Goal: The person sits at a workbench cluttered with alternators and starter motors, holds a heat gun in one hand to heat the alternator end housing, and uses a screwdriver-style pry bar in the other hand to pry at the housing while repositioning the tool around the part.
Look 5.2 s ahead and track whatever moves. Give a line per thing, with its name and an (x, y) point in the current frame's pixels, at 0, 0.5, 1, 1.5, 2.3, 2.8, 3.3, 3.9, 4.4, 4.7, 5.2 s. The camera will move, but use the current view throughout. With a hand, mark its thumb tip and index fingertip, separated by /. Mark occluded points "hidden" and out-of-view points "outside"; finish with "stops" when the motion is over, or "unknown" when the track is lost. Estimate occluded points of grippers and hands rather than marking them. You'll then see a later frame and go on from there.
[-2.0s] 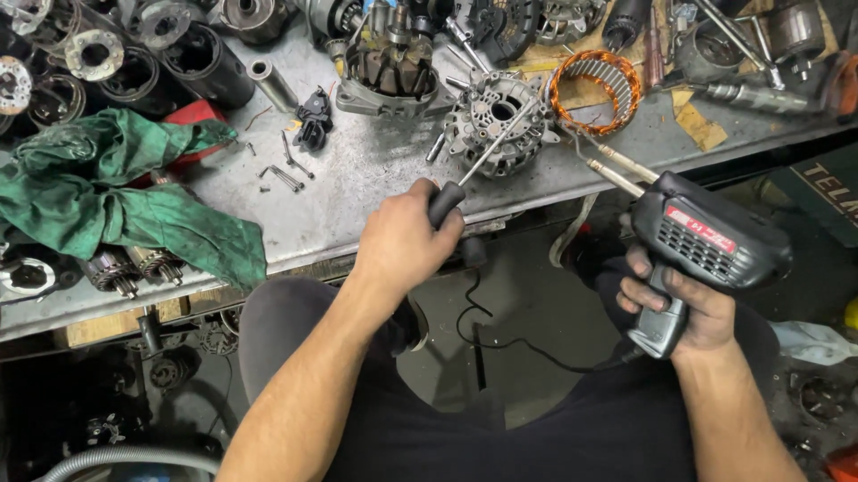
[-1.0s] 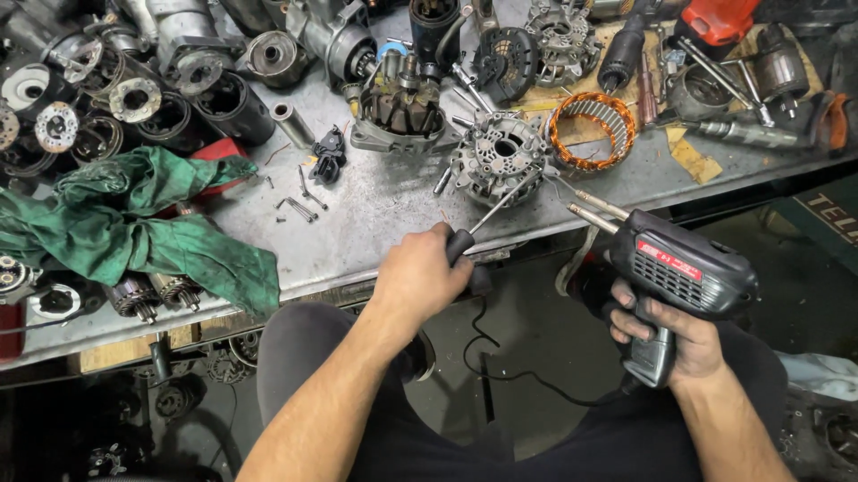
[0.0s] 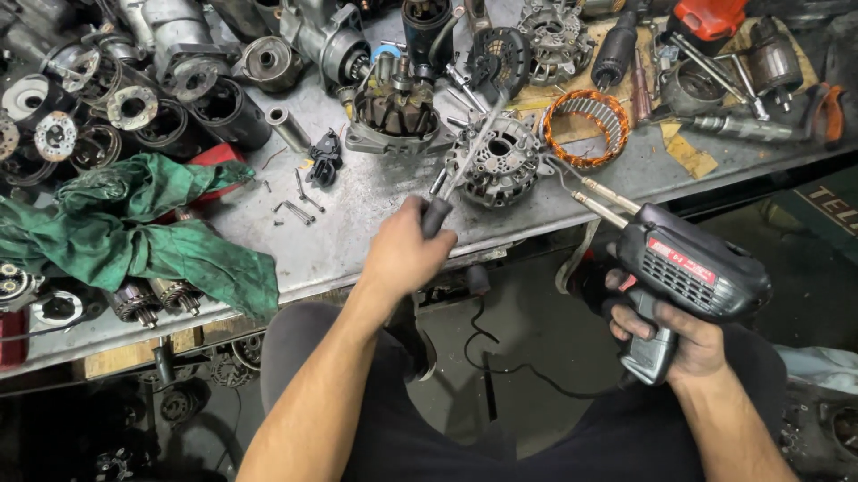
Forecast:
black soldering gun with red label: (684, 274) (700, 270) (720, 272) (721, 281) (698, 275) (700, 281) (689, 290) (679, 295) (676, 297) (686, 293) (672, 292)
long screwdriver with dark handle: (453, 185) (454, 148) (467, 133) (514, 155) (443, 160) (412, 158) (426, 164) (439, 170) stops
silver perforated alternator end housing: (496, 158) (499, 158) (510, 176) (520, 173) (506, 177) stops
left hand: (444, 234)/(426, 224) (460, 212)/(452, 189) (466, 197)/(453, 168) (500, 214)/(480, 189) (444, 211)/(425, 198) (419, 209)/(400, 195) (430, 215)/(408, 203) (439, 221)/(415, 214) stops
right hand: (663, 318)/(626, 252) (697, 312)/(639, 259) (721, 315)/(650, 248) (721, 309)/(662, 262) (675, 317)/(637, 258) (675, 326)/(649, 264) (657, 337)/(641, 283) (638, 345)/(630, 283) (640, 343)/(632, 277) (648, 340)/(637, 278) (640, 339)/(626, 285)

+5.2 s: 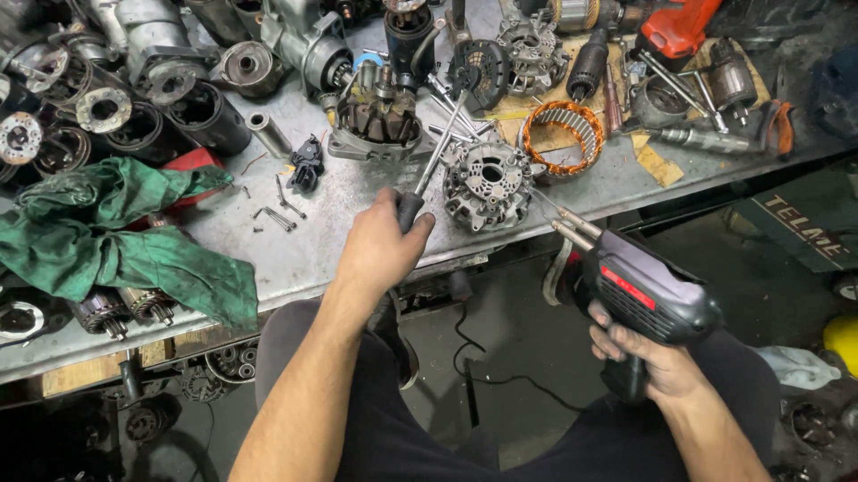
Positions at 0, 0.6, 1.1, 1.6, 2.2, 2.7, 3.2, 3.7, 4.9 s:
black soldering gun with red label: (646, 295) (644, 301) (653, 296) (652, 296) (645, 299) (645, 296) (647, 294) (649, 293) (662, 285)
long screwdriver with dark handle: (426, 177) (435, 184) (441, 195) (450, 205) (455, 232) (474, 246) (500, 262) (496, 259) (491, 258)
left hand: (425, 221)/(403, 221) (432, 226)/(409, 223) (437, 232)/(409, 228) (446, 239)/(417, 241) (452, 265)/(417, 260) (472, 260)/(448, 287) (500, 278)/(489, 301) (499, 281)/(482, 293) (495, 288)/(470, 292)
right hand: (617, 340)/(603, 288) (613, 349)/(601, 295) (626, 344)/(610, 288) (625, 344)/(608, 282) (614, 346)/(602, 289) (617, 345)/(604, 298) (618, 342)/(606, 281) (620, 341)/(608, 287) (642, 332)/(624, 274)

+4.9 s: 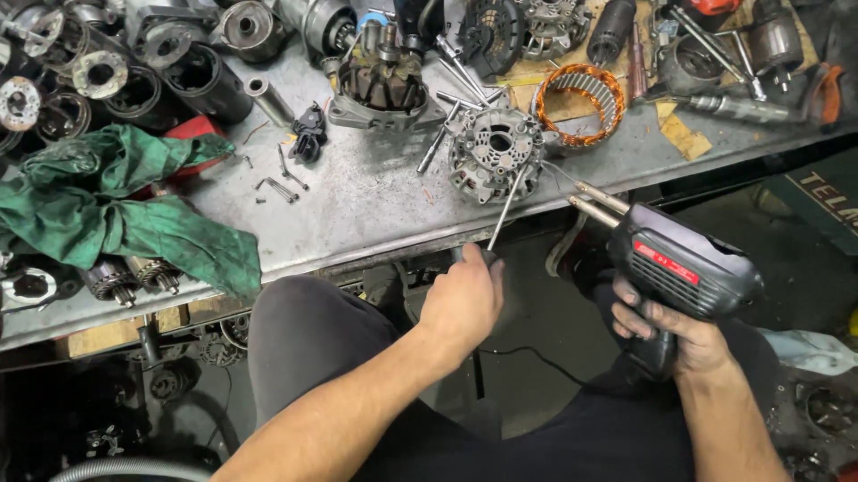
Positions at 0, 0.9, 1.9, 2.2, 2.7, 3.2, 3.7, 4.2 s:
long screwdriver with dark handle: (495, 236) (497, 238) (496, 238) (508, 242) (509, 242) (524, 243) (524, 238) (518, 236)
left hand: (498, 267)/(473, 270) (498, 271)/(475, 279) (494, 272)/(469, 274) (510, 266)/(506, 281) (511, 269)/(494, 277) (528, 272)/(517, 277) (521, 259)/(530, 265) (523, 268)/(504, 268)

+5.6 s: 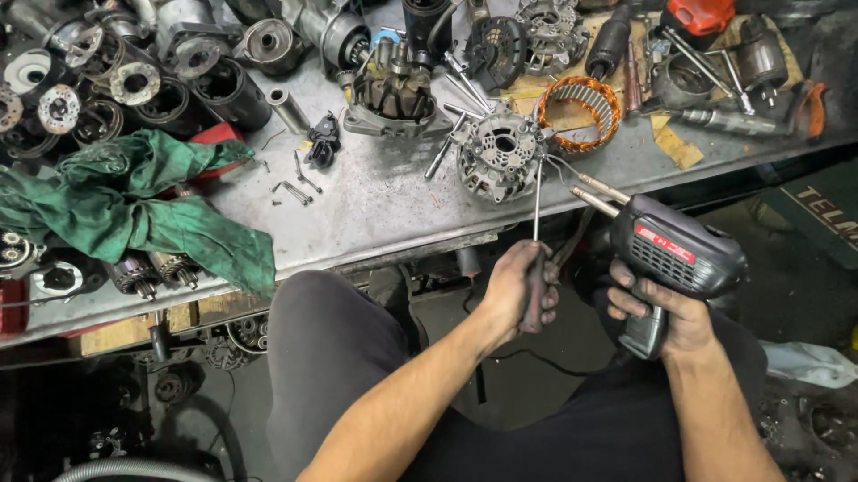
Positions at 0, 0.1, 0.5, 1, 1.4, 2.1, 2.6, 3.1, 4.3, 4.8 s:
long screwdriver with dark handle: (536, 233) (535, 232) (531, 232) (524, 231) (529, 234) (517, 231) (526, 225) (521, 225) stops
left hand: (534, 247)/(543, 251) (530, 244)/(543, 249) (525, 245)/(536, 252) (527, 252)/(522, 257) (526, 249)/(537, 256) (524, 251)/(509, 252) (530, 241)/(525, 247) (528, 247)/(513, 246) (525, 245)/(515, 250) (515, 246)/(502, 245)

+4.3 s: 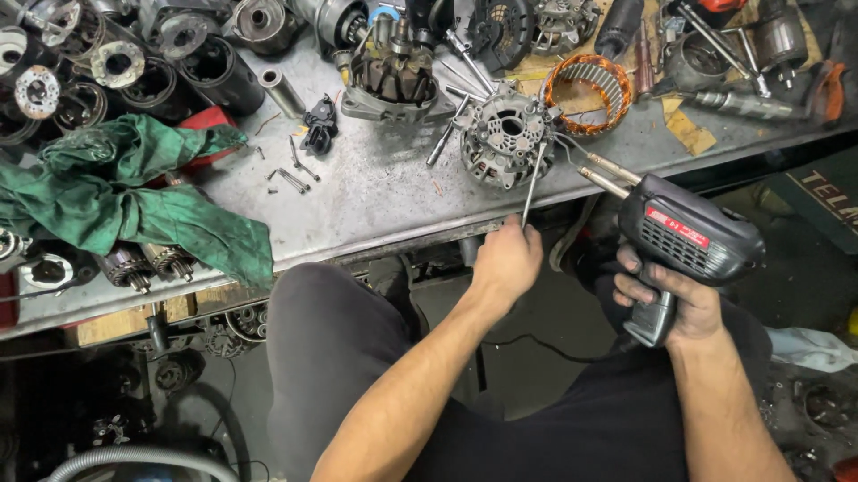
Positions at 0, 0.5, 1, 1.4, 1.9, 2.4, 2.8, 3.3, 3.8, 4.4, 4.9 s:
black soldering gun with red label: (681, 236) (684, 240) (682, 238) (684, 238) (686, 240) (686, 239) (688, 239) (692, 238) (694, 240) (665, 256) (652, 267)
long screwdriver with dark handle: (526, 213) (521, 214) (525, 214) (519, 212) (515, 212) (510, 209) (514, 211) (515, 207) (512, 215) (453, 185) (465, 193)
left hand: (529, 233)/(519, 237) (519, 234)/(505, 232) (527, 234)/(518, 238) (519, 231)/(509, 233) (515, 227)/(502, 231) (508, 225)/(493, 228) (515, 229)/(504, 231) (503, 229)/(498, 227) (511, 245)/(491, 239) (466, 217)/(445, 205) (473, 230)/(447, 220)
right hand: (658, 280)/(636, 226) (662, 281)/(638, 227) (659, 280)/(637, 226) (659, 281)/(638, 226) (663, 282)/(639, 227) (662, 283)/(642, 226) (663, 284)/(644, 224) (667, 281)/(645, 225) (666, 285)/(643, 230) (642, 296)/(621, 266) (618, 309)/(611, 266)

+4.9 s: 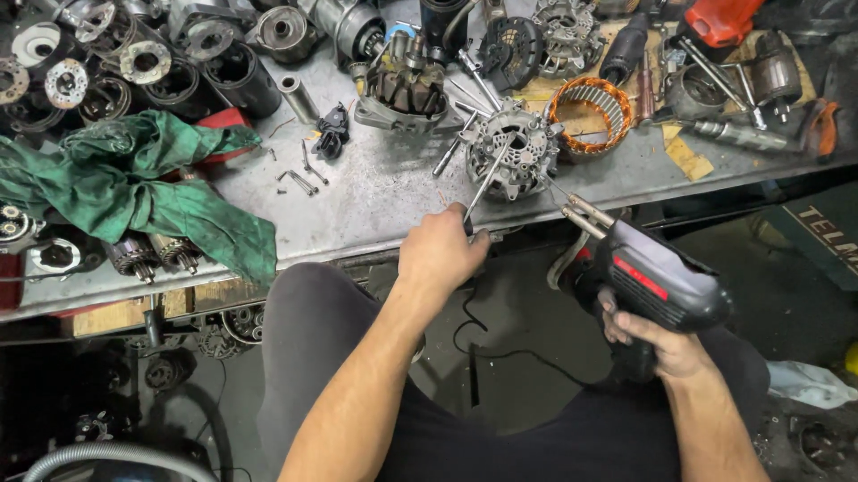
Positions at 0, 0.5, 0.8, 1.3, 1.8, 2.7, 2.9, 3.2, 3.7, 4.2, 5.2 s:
black soldering gun with red label: (653, 284) (646, 286) (646, 286) (650, 284) (650, 285) (650, 278) (652, 279) (655, 280) (659, 276) (663, 269) (666, 271)
long screwdriver with dark handle: (473, 204) (473, 183) (484, 209) (485, 232) (503, 237) (508, 237) (503, 238) (511, 240) (522, 241) (515, 241) (517, 247)
left hand: (479, 239)/(455, 229) (474, 222)/(456, 207) (476, 243)/(466, 221) (468, 265)/(464, 252) (495, 282)/(486, 261) (512, 259)/(502, 258) (503, 266)/(491, 268) (516, 265)/(508, 269) (529, 261)/(537, 268) (524, 263)/(525, 271) (523, 261)/(530, 273)
right hand: (619, 324)/(613, 282) (610, 326)/(609, 273) (611, 326)/(611, 272) (611, 327)/(608, 300) (612, 327)/(610, 276) (616, 324)/(610, 266) (617, 323)/(608, 286) (619, 326)/(611, 282) (631, 321)/(622, 271) (637, 315)/(622, 273) (641, 319)/(627, 268)

